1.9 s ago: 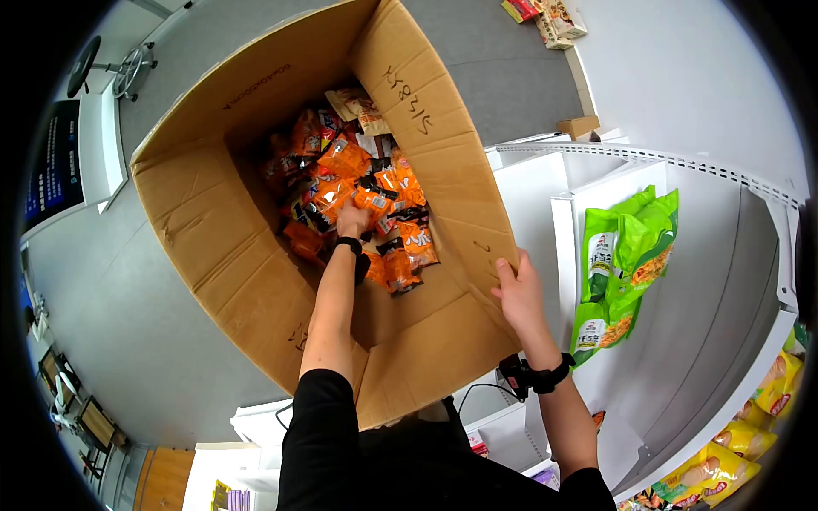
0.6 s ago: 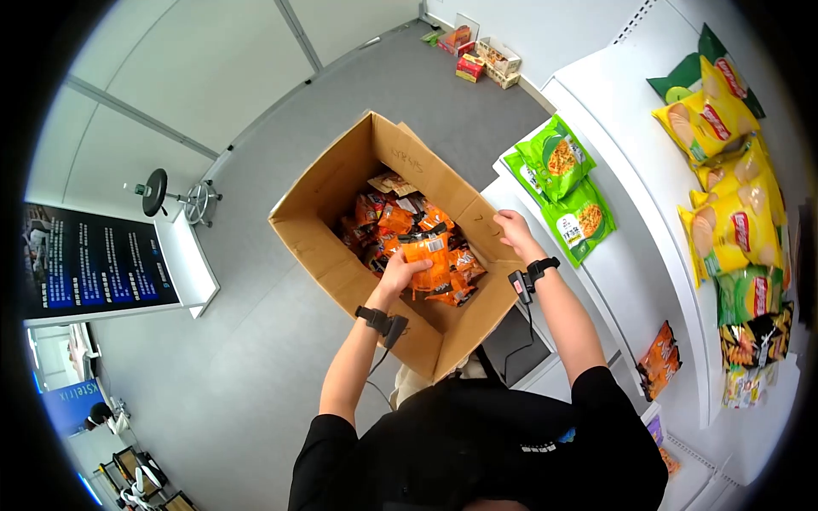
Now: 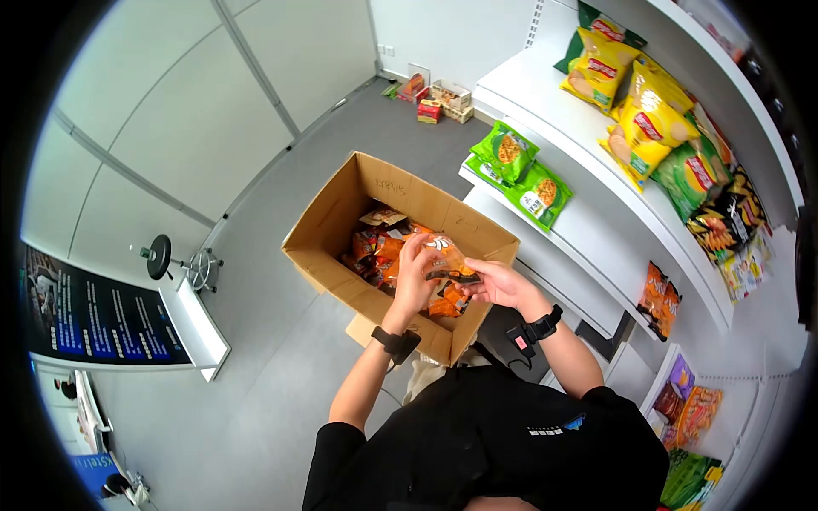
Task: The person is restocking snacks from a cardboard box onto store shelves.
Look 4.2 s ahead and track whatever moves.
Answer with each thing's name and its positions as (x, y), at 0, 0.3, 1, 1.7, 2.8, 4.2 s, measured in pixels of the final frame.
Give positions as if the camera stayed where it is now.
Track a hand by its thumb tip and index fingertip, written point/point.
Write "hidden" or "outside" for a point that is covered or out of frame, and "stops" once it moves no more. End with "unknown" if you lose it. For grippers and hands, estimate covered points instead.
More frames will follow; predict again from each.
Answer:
orange snack bag: (447, 258) (471, 268) (555, 275) (623, 277) (633, 276) (638, 270)
left hand: (434, 277)/(440, 258) (465, 296)/(474, 270) (553, 292)/(551, 295) (632, 302)/(632, 294) (610, 297)/(598, 280) (426, 295)/(426, 295)
right hand: (471, 259)/(460, 272) (498, 293)/(489, 289) (572, 312)/(568, 301) (632, 316)/(625, 312) (640, 297)/(632, 293) (520, 259)/(504, 263)

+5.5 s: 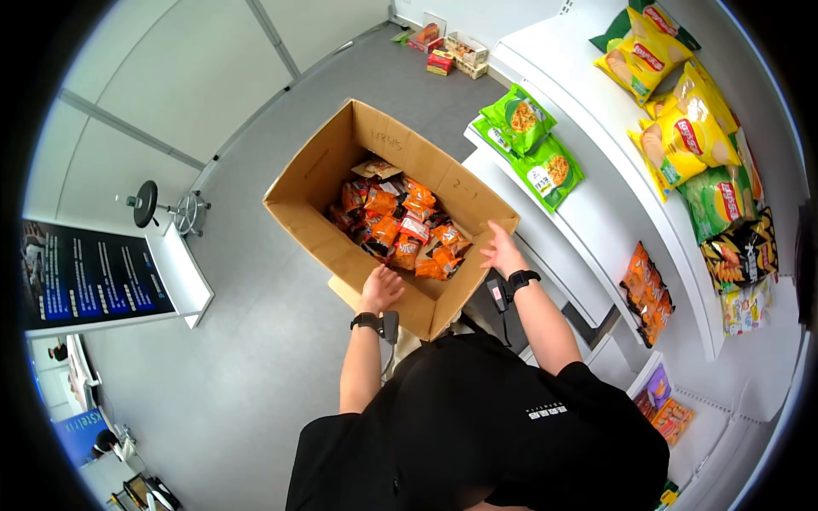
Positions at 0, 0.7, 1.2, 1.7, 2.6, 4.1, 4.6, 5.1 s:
orange snack bag: (418, 195) (418, 195) (418, 195) (417, 201) (414, 192) (475, 270) (539, 296) (583, 312)
left hand: (382, 265)/(389, 267) (399, 249)/(404, 256) (426, 211)/(431, 218) (433, 201)/(434, 213) (401, 214)/(404, 216) (429, 262)/(430, 253) (496, 272)/(500, 273) (546, 291)/(546, 290)
right hand: (489, 220)/(495, 232) (458, 181)/(471, 167) (467, 185)/(471, 171) (465, 185)/(469, 171) (467, 188)/(475, 174) (520, 266)/(509, 267) (575, 302)/(566, 294) (618, 319)/(607, 317)

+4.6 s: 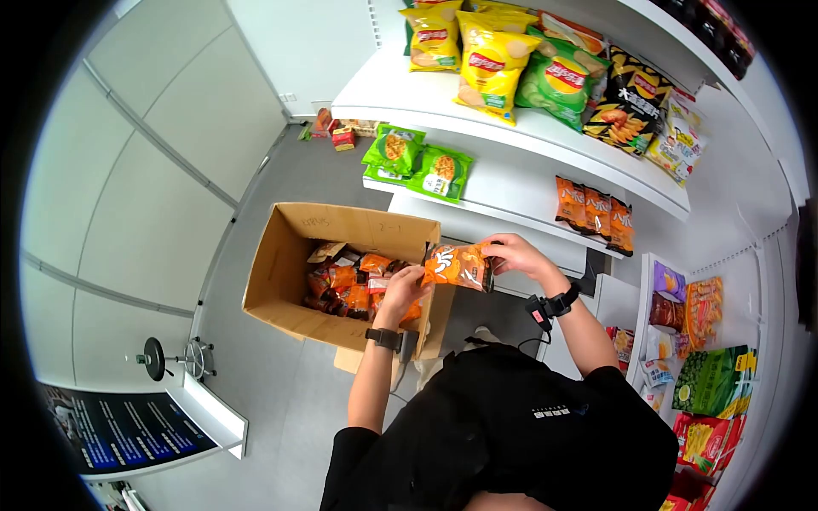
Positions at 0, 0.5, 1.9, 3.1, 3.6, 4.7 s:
orange snack bag: (459, 266) (514, 259) (534, 199) (541, 194) stops
left hand: (419, 269)/(425, 269) (477, 262)/(479, 263) (467, 259)/(471, 261) (451, 265)/(455, 268) (402, 288)/(408, 289) (356, 314)/(364, 323)
right hand: (484, 249)/(479, 250) (548, 242)/(541, 248) (537, 217)/(524, 223) (544, 212)/(529, 223) (483, 221)/(472, 232) (407, 228)/(409, 233)

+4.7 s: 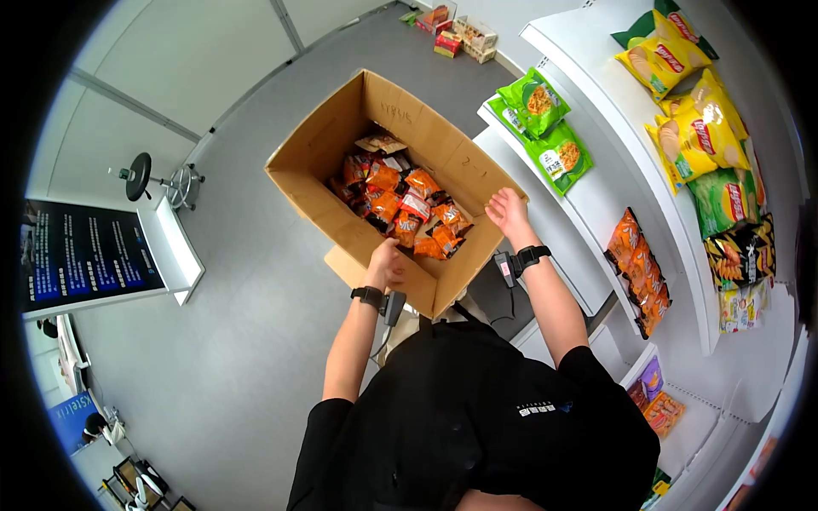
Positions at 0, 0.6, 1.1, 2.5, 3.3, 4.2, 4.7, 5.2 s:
orange snack bag: (421, 184) (421, 184) (421, 184) (425, 184) (424, 219) (501, 224) (560, 232) (607, 223)
left hand: (397, 240)/(395, 249) (425, 210)/(424, 216) (432, 204)/(429, 211) (423, 189)/(427, 192) (422, 228)/(425, 231) (480, 239)/(480, 248) (536, 247)/(536, 253) (524, 239)/(525, 243)
right hand: (504, 188)/(498, 190) (519, 179)/(500, 192) (518, 180)/(503, 194) (518, 179)/(501, 193) (439, 253)/(445, 213) (520, 241)/(511, 239) (571, 259)/(561, 256) (612, 235)/(598, 235)

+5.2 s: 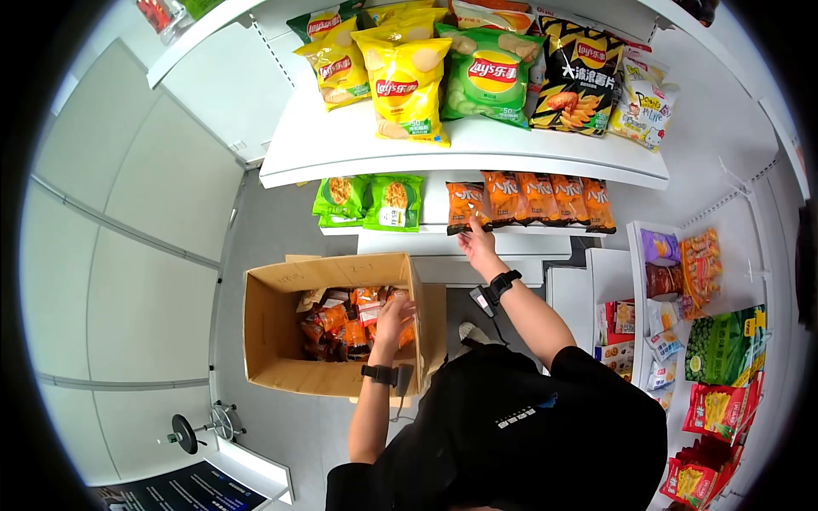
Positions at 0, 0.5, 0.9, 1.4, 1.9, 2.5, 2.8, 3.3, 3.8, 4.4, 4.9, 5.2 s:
left hand: (401, 299)/(409, 298) (401, 299)/(409, 297) (397, 302)/(405, 301) (392, 303)/(400, 302) (388, 307)/(397, 307) (377, 331)/(386, 329) (364, 352)/(374, 351) (351, 363)/(357, 369) (344, 351)/(346, 357) (337, 332)/(345, 334) (327, 324)/(331, 326) (322, 320)/(328, 322)
right hand: (473, 214)/(467, 224) (467, 223)/(467, 223) (466, 221)/(464, 223) (470, 216)/(472, 219) (467, 217)/(462, 224) (435, 241)/(432, 248) (418, 261)/(417, 265) (385, 277)/(391, 279) (352, 262)/(366, 255) stops

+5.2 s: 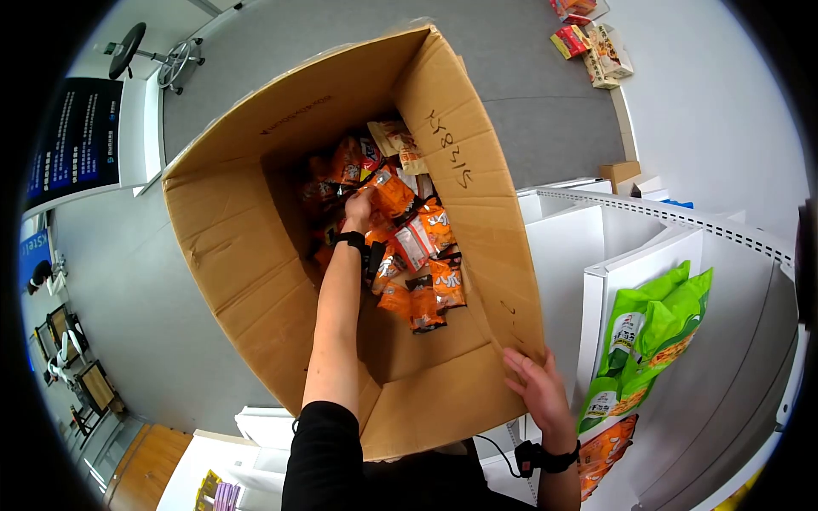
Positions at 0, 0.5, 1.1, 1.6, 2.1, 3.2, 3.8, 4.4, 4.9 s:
orange snack bag: (389, 192) (395, 201) (372, 272) (353, 436) outside (595, 493) (610, 460) stops
left hand: (374, 186)/(374, 191) (381, 198)/(380, 203) (344, 278)/(345, 276) (316, 447)/(315, 435) outside outside/(467, 499) outside/(457, 497) outside/(449, 499) outside/(425, 497)
right hand: (530, 359)/(532, 341) (531, 364)/(533, 345) (531, 373)/(540, 345) (454, 506)/(425, 464) outside (560, 507)/(563, 499) (590, 470)/(587, 462) (584, 467)/(582, 455) (589, 464)/(582, 450)

